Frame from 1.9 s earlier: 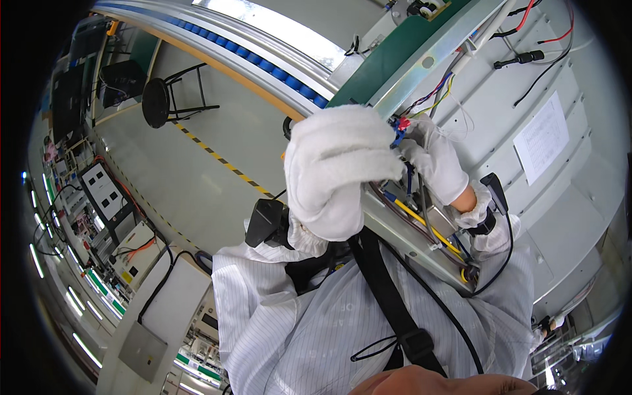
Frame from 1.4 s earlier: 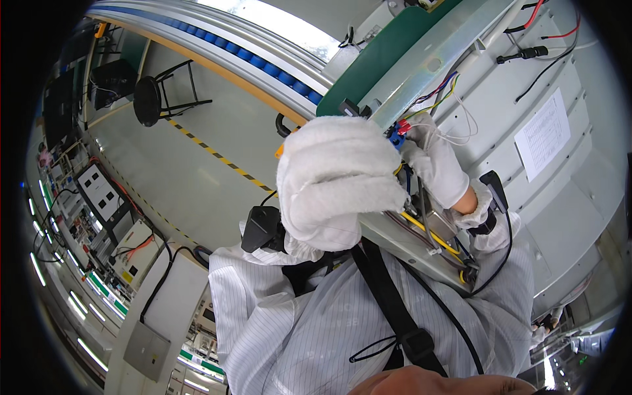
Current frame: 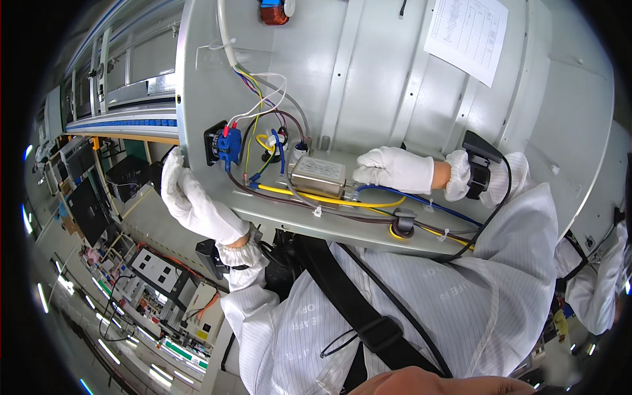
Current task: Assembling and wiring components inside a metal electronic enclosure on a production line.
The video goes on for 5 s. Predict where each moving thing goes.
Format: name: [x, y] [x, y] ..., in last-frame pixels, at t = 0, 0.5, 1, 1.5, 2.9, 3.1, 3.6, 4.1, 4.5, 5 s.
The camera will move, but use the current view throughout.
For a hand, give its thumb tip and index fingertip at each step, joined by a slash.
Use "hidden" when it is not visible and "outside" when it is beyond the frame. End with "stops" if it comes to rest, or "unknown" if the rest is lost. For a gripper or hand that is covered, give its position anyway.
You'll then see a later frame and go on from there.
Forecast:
left hand: [185, 175]/[174, 159] [343, 286]/[339, 276] [354, 304]/[363, 285] [194, 157]/[201, 128] [211, 167]/[201, 144] [214, 177]/[209, 157] [110, 333]/[95, 314] [237, 121]/[230, 97] [217, 134]/[219, 111] [218, 127]/[221, 104]
right hand: [356, 178]/[362, 179] [340, 149]/[332, 145] [287, 162]/[287, 149] [295, 188]/[295, 167] [274, 22]/outside [305, 8]/outside unknown

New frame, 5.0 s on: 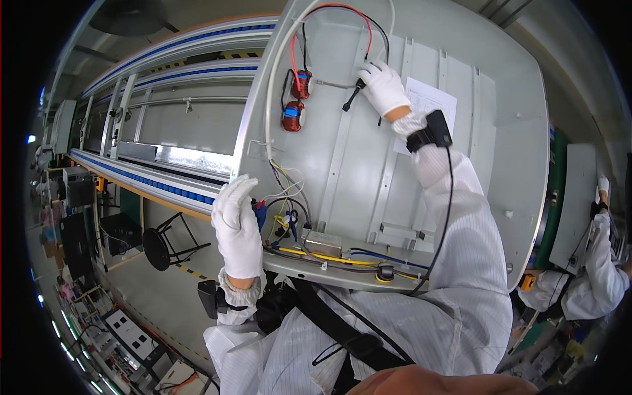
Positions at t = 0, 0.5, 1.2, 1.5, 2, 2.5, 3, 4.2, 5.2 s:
red wire with black inline fuse holder: [362, 81] [387, 73] [347, 72] stops
grey cable with small plug: [334, 85] [334, 85] [334, 85] [337, 102] [346, 108] [351, 131] [338, 113] stops
left hand: [245, 201]/[252, 184] [239, 202]/[246, 183] [237, 202]/[245, 186] [238, 202]/[244, 186] [237, 201]/[243, 185] [236, 203]/[240, 186] [235, 202]/[238, 185] [265, 220]/[280, 209] [417, 322]/[433, 312]
right hand: [368, 84]/[359, 73] [383, 77]/[381, 59] [328, 100]/[333, 84] [333, 106]/[339, 92] [339, 116]/[331, 107] [333, 140]/[329, 124] [341, 130]/[330, 119] unknown

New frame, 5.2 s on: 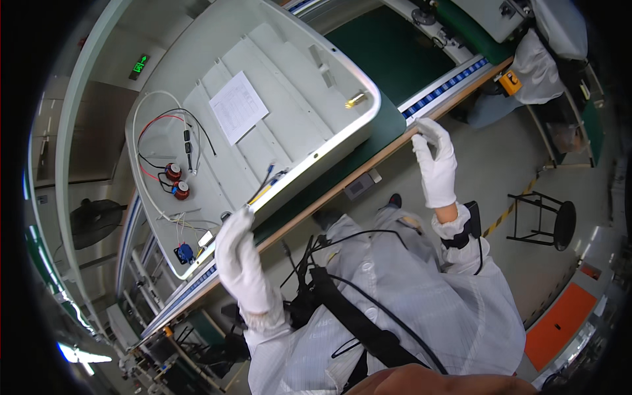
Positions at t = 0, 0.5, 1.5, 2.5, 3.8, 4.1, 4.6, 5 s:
left hand: [244, 236]/[243, 217] [330, 118]/[325, 105] [321, 165]/[317, 153] [306, 152]/[307, 146] [318, 128]/[304, 133] [327, 122]/[317, 127] [319, 125]/[311, 128] [304, 131]/[297, 131]
right hand: [412, 140]/[419, 123] [393, 126]/[395, 114] [384, 163]/[374, 157] [371, 166]/[367, 158] [368, 148]/[378, 138] [361, 140]/[370, 127] [355, 148]/[368, 129] [342, 154]/[356, 138]

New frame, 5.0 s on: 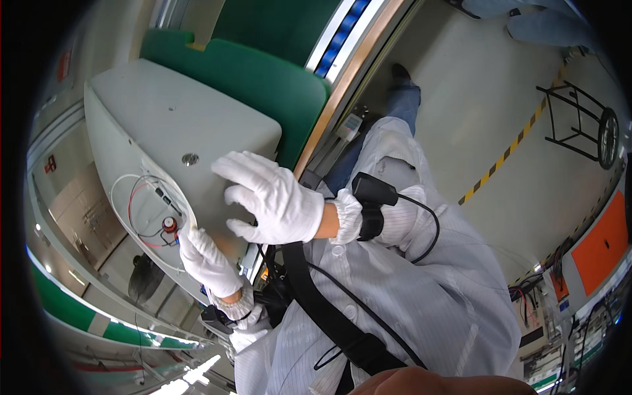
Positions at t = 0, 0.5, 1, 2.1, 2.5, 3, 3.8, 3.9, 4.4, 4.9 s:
left hand: [193, 230]/[196, 217] [226, 195]/[164, 196] [208, 181]/[172, 169] [200, 188]/[176, 172] [197, 194]/[175, 181] [198, 192]/[176, 181] [199, 217]/[162, 185] [205, 218]/[164, 180] [214, 228]/[163, 201] [223, 216]/[203, 201]
right hand: [237, 224]/[240, 201] [263, 196]/[263, 178] [292, 152]/[279, 125] [303, 167]/[295, 154] [302, 158]/[296, 148] [311, 168]/[305, 159] [297, 161]/[289, 151] [289, 169]/[281, 159] [267, 194]/[253, 181] [242, 196]/[229, 180]

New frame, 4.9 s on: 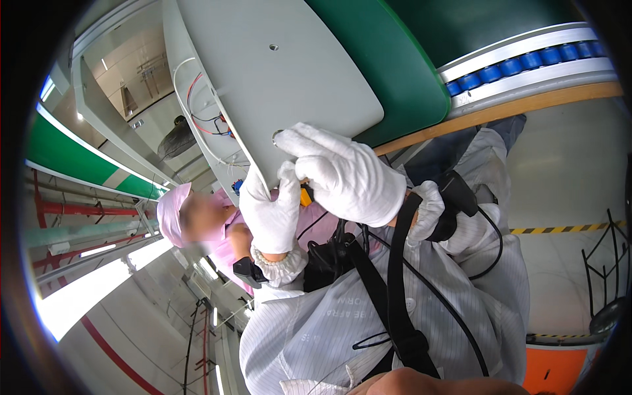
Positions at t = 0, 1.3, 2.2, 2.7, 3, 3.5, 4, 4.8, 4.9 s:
left hand: [282, 176]/[267, 153] [291, 180]/[286, 164] [310, 192]/[303, 173] [313, 196]/[303, 172] [308, 196]/[297, 173] [304, 194]/[298, 184] [310, 198]/[303, 190] [306, 186]/[306, 182] [304, 186]/[307, 185]
right hand: [307, 173]/[301, 164] [313, 179]/[305, 169] [347, 178]/[341, 172] [324, 203]/[313, 190] [325, 198]/[307, 179] [335, 176]/[321, 167] [351, 46]/[343, 31] [306, 28]/[298, 18] [307, 3]/outside

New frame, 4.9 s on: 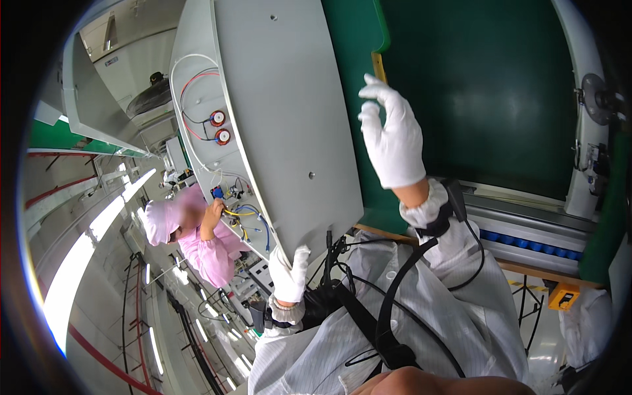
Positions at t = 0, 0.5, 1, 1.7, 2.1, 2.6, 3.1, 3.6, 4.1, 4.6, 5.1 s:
left hand: [301, 249]/[301, 244] [286, 262]/[286, 260] [283, 273]/[275, 267] [285, 276]/[270, 268] [286, 275]/[273, 266] [286, 271]/[275, 262] [282, 272]/[269, 264] [285, 272]/[270, 263] [283, 267]/[274, 260] [284, 257]/[288, 261] [299, 228]/[298, 224]
right hand: [367, 107]/[366, 95] [343, 90]/[340, 74] [337, 82]/[328, 65] [337, 82]/[327, 73] [339, 80]/[327, 71] [337, 82]/[322, 63] [328, 76]/[318, 70] [333, 80]/[321, 69] [327, 75]/[320, 68] [284, 96]/[301, 59] [305, 70]/[309, 48]

